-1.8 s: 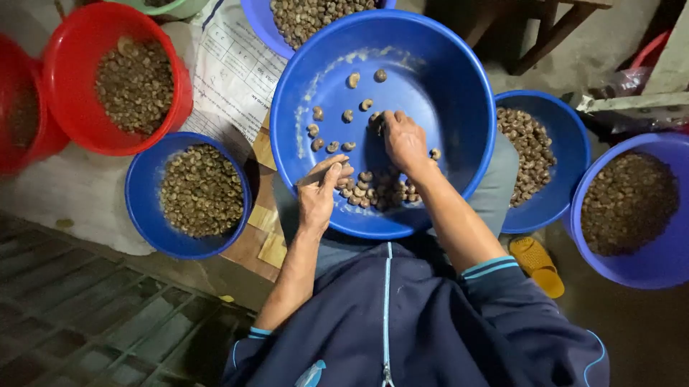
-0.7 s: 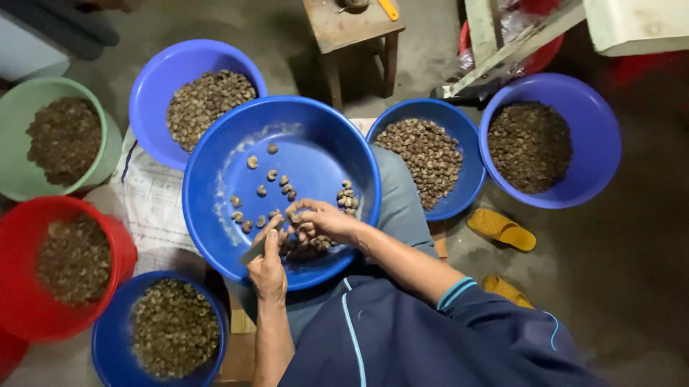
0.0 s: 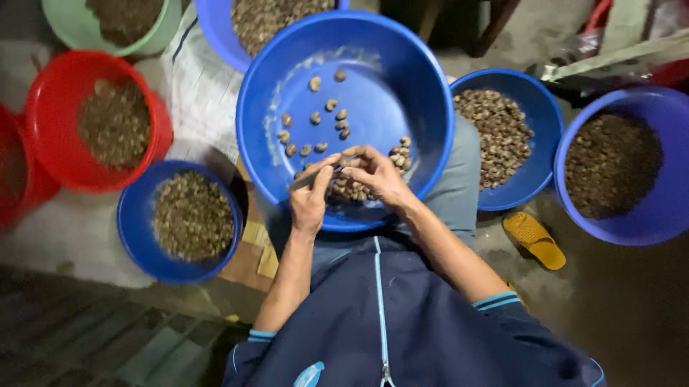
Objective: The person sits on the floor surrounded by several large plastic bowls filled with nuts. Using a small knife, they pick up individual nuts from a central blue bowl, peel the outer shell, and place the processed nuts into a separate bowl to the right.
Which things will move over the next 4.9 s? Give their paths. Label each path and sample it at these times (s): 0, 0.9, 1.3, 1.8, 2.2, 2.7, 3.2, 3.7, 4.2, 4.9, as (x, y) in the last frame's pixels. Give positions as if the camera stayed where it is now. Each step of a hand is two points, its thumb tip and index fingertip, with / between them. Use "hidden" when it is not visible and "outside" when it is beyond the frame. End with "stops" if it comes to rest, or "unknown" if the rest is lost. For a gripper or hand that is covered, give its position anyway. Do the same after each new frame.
left hand: (332, 168)/(336, 159) (316, 169)/(321, 163) (320, 167)/(324, 160) (327, 170)/(330, 163) (340, 173)/(342, 165) (334, 168)/(338, 161) (338, 167)/(343, 160) (339, 171)/(347, 163) (337, 170)/(342, 164) (326, 170)/(331, 162)
right hand: (347, 172)/(346, 152) (471, 123)/(492, 107) (354, 167)/(345, 163) (349, 177)/(343, 171) (351, 174)/(348, 164) (352, 175)/(352, 158) (354, 169)/(353, 151) (355, 170)/(355, 152) (348, 178)/(350, 164) (448, 127)/(455, 116)

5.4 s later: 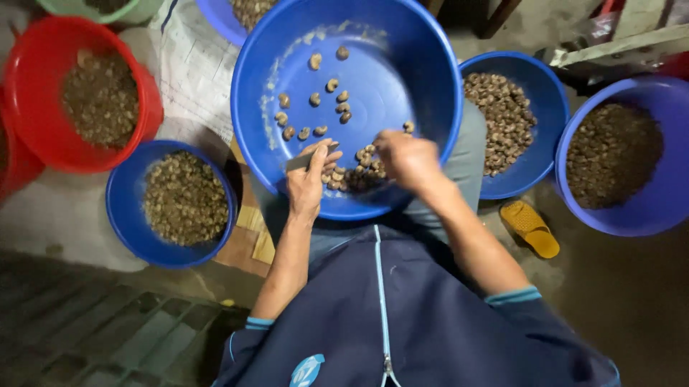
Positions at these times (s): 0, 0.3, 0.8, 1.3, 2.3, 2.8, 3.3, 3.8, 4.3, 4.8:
small knife: (305, 160) (303, 166) (306, 170) (316, 171) (307, 169) (306, 169) (294, 169) (293, 168) (293, 172) (325, 193)
cashew nut: (342, 108) (342, 108) (342, 108) (342, 108) (342, 108) (342, 108) (342, 108) (346, 120) (350, 134) (355, 150)
left hand: (323, 149)/(329, 143) (323, 155)/(329, 148) (326, 159)/(332, 152) (333, 160)/(338, 148) (334, 159)/(339, 151) (329, 158)/(334, 151) (312, 158)/(318, 150) (303, 157)/(315, 149) (313, 162)/(317, 153) (348, 178)/(351, 168)
right hand: (380, 146)/(382, 145) (364, 159)/(364, 159) (358, 158)/(358, 159) (351, 161)/(346, 154) (349, 161)/(351, 143) (348, 166)/(357, 155) (477, 125)/(491, 113) (348, 124)/(340, 115) (355, 150)/(356, 133) (370, 160)/(367, 143)

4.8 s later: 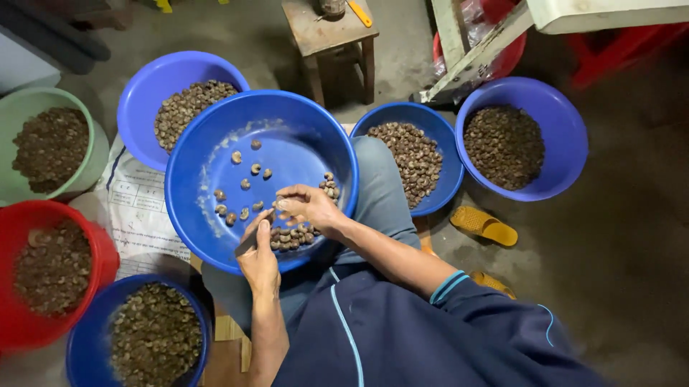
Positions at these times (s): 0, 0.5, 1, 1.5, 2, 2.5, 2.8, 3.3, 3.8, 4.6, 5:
small knife: (250, 240) (257, 249) (261, 244) (269, 236) (266, 221) (254, 213) (248, 214) (237, 215) (225, 219) stops
cashew nut: (277, 204) (282, 214) (279, 214) (284, 207) (287, 202) (285, 199) (282, 197) (321, 170) hidden hidden hidden
left hand: (265, 221)/(266, 212) (274, 228)/(276, 219) (275, 225)/(276, 215) (284, 220)/(285, 210) (284, 206)/(288, 200) (274, 200)/(278, 194) (267, 200)/(273, 194) (256, 200)/(262, 195) (242, 206)/(247, 202) (248, 203)/(251, 198) (249, 199)/(252, 192)
right hand: (284, 204)/(280, 193) (287, 211)/(282, 204) (285, 220)/(281, 205) (294, 209)/(288, 199) (296, 201)/(290, 193) (289, 197)/(285, 191) (287, 194)/(280, 190) (318, 172)/(316, 160) (367, 144)/(368, 132) (292, 211)/(287, 208) (262, 194)/(263, 191)

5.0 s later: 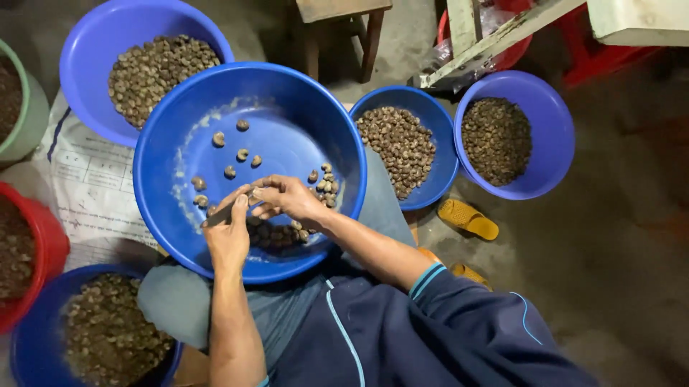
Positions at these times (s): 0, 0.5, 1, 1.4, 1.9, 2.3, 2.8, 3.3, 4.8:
small knife: (221, 216) (219, 218) (216, 218) (215, 218) (198, 217) (215, 216) stops
cashew nut: (252, 196) (255, 196) (253, 195) (254, 195) (376, 139) hidden hidden hidden hidden
cashew nut: hidden hidden hidden hidden hidden hidden (276, 202) (253, 197) (250, 201)
left hand: (245, 197)/(247, 189) (245, 199)/(247, 191) (241, 202)/(243, 193) (239, 200)/(242, 193) (221, 204)/(225, 198) (234, 208)/(237, 202) (235, 203)/(238, 196) (240, 202)/(242, 195) (241, 205)/(244, 200)
right hand: (257, 190)/(255, 184) (260, 193)/(257, 185) (261, 194)/(254, 185) (260, 194)/(256, 185) (376, 142)/(375, 133) (308, 189)/(304, 178) (275, 201)/(279, 195) (256, 192)/(252, 189) (256, 201)/(247, 187)

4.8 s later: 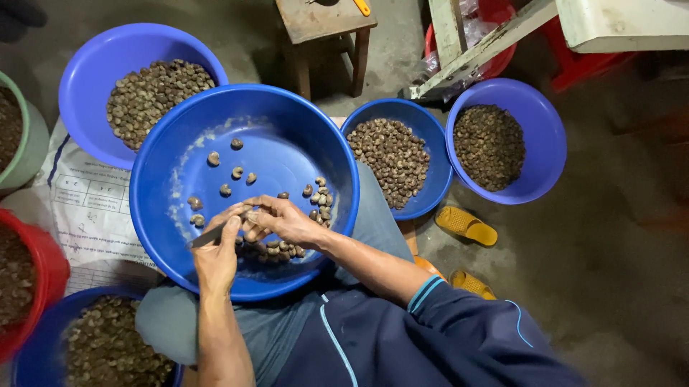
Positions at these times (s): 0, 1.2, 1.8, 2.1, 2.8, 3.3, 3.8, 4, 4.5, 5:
small knife: (211, 234) (204, 234) (187, 234) (180, 239) (198, 233) (199, 232) (200, 233) stops
cashew nut: (247, 215) (284, 188) hidden hidden hidden hidden hidden hidden hidden hidden
left hand: (238, 219)/(241, 214) (229, 220)/(236, 214) (204, 216)/(209, 209) (200, 218)/(203, 210) (215, 216)/(218, 210) (219, 216)/(221, 211) (221, 214)/(224, 208) (227, 215)/(228, 209) (225, 219)/(228, 213) (223, 219)/(228, 211)
right hand: (252, 215)/(243, 201) (285, 199)/(282, 184) (319, 178)/(313, 166) (254, 249)/(248, 238) (257, 247)/(254, 237) (253, 244)/(249, 241) (237, 226)/(237, 215) (243, 210)/(242, 201) stops

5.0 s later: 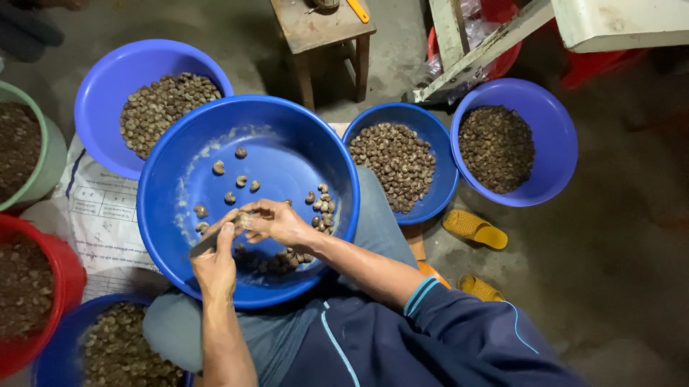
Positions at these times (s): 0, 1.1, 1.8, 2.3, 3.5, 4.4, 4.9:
small knife: (208, 244) (209, 242) (223, 239) (188, 242) (214, 242) (212, 244) (209, 246)
cashew nut: (242, 219) (245, 218) (369, 154) hidden hidden hidden hidden
left hand: (229, 225)/(234, 217) (232, 225)/(235, 216) (242, 228)/(246, 224) (203, 223)/(206, 215) (238, 223)/(240, 216) (238, 227)/(242, 219) (234, 228)/(238, 221)
right hand: (245, 220)/(243, 208) (248, 221)/(246, 208) (366, 155)/(367, 144) (302, 191)/(297, 178) (254, 221)/(251, 210) (254, 221)/(249, 208) (252, 219)/(245, 211)

